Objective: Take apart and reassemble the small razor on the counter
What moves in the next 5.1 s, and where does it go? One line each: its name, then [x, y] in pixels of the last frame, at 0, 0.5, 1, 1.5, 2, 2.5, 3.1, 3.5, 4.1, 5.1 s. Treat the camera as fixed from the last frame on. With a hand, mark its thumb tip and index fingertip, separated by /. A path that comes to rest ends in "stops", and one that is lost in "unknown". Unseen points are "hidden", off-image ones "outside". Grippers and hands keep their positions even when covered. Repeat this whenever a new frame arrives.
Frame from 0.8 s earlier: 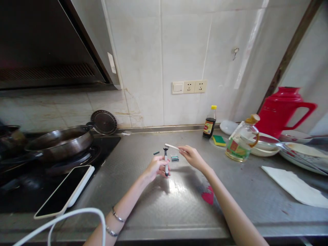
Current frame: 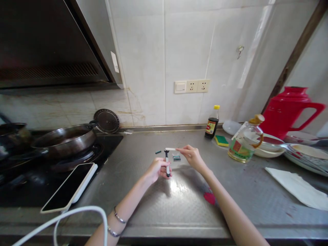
white toothbrush: [180, 150] [181, 150] [180, 151] [182, 147] [179, 164] [176, 168] [177, 167] [176, 167] [186, 173] [182, 175]
right hand: [182, 152]/[177, 149] [182, 152]/[176, 149] [182, 152]/[176, 149] [182, 151]/[178, 144] [178, 160]/[175, 159] [175, 162]/[173, 162] [176, 163]/[173, 163] [175, 163]/[172, 162] [184, 180]/[184, 164] [180, 181]/[178, 166]

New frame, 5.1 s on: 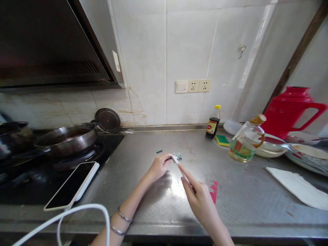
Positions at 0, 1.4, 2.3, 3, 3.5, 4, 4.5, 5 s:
white toothbrush: [184, 174] [183, 147] [181, 150] [181, 157] [182, 165] stops
left hand: [170, 161]/[175, 159] [170, 162]/[171, 162] [172, 164]/[172, 163] [173, 159]/[173, 153] [173, 160]/[174, 155] stops
right hand: [182, 180]/[180, 165] [180, 149]/[175, 145] [178, 151]/[173, 147] [181, 159]/[178, 150] [181, 167]/[177, 156] stops

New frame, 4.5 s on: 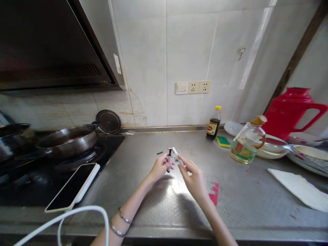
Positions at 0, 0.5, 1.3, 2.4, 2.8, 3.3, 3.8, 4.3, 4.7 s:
white toothbrush: [182, 164] [183, 164] [182, 168] [185, 169] [185, 169] [185, 172] [189, 165] [187, 161] [190, 159]
left hand: [173, 162]/[173, 158] [173, 163]/[173, 158] [170, 160]/[169, 154] [171, 161]/[172, 156] [170, 159]/[173, 158] [166, 159]/[173, 159] [168, 161]/[174, 160] stops
right hand: [181, 165]/[178, 155] [182, 165]/[179, 155] [181, 168]/[179, 158] [184, 173]/[182, 161] [185, 171]/[182, 160] [186, 175]/[181, 164] [189, 167]/[180, 162] [187, 162]/[179, 159] [188, 160]/[181, 156]

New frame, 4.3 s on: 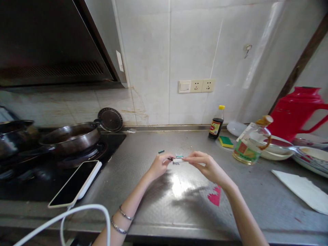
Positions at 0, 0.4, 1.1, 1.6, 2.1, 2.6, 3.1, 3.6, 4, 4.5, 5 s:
silver and black razor handle: [170, 160] [171, 160] [175, 164] [176, 166] [174, 163] [174, 162] [175, 163] [173, 160] [175, 163] [171, 157] [163, 142]
white toothbrush: [191, 161] [193, 158] [192, 154] [193, 153] [192, 153] [184, 162] [181, 167] [183, 172] [181, 165] [185, 162] [184, 159]
left hand: [171, 161]/[176, 161] [173, 161]/[177, 161] [179, 165]/[179, 161] [181, 166]/[180, 162] [180, 165]/[178, 159] [180, 164]/[178, 158] [180, 166]/[178, 159] [178, 162]/[176, 157] [179, 165]/[179, 158] [175, 159]/[174, 154] [166, 144]/[166, 138]
right hand: [190, 162]/[182, 159] [191, 160]/[184, 156] [188, 156]/[179, 152] [190, 156]/[181, 151] [192, 155]/[186, 147] [185, 163]/[183, 154] [181, 168]/[180, 158] [183, 173]/[181, 162] [182, 165]/[180, 155] [187, 165]/[183, 154] [184, 158]/[180, 158]

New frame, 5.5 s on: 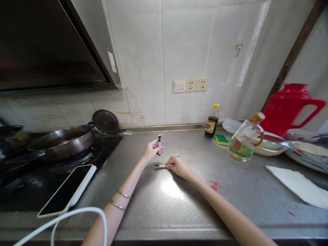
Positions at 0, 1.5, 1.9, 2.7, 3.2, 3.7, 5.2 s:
silver and black razor handle: [159, 146] [163, 150] [163, 150] [164, 150] stops
green razor cartridge: [174, 157] [174, 157] [174, 157] [172, 152] [169, 152] [166, 151] [165, 138]
left hand: [164, 146]/[163, 141] [166, 152]/[166, 147] [165, 152]/[166, 147] [167, 152]/[167, 147] [170, 154]/[169, 148] [168, 151]/[167, 147] [172, 158]/[167, 154]
right hand: [169, 167]/[165, 166] [177, 156]/[176, 157] [177, 155]/[176, 157] [176, 151]/[176, 153] [174, 151]/[172, 152] [175, 153]/[171, 149] [171, 141]/[170, 142]

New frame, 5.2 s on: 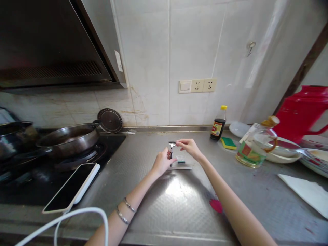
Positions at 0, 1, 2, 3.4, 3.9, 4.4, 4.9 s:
silver and black razor handle: [171, 152] [171, 153] [171, 156] [163, 151] [169, 151] [170, 156] [170, 158]
green razor cartridge: [173, 142] [172, 144] [171, 145] [157, 140] [166, 142] [169, 147] [167, 149]
left hand: [177, 160]/[172, 156] [178, 160]/[173, 157] [177, 157]/[174, 160] [164, 146]/[163, 143] [161, 146]/[162, 147] [158, 155]/[159, 154] [160, 154]/[160, 154]
right hand: [177, 143]/[175, 144] [176, 145]/[174, 146] [174, 146]/[173, 148] [166, 159]/[170, 163] [171, 159]/[174, 164] [172, 162]/[174, 163] [173, 156]/[176, 160]

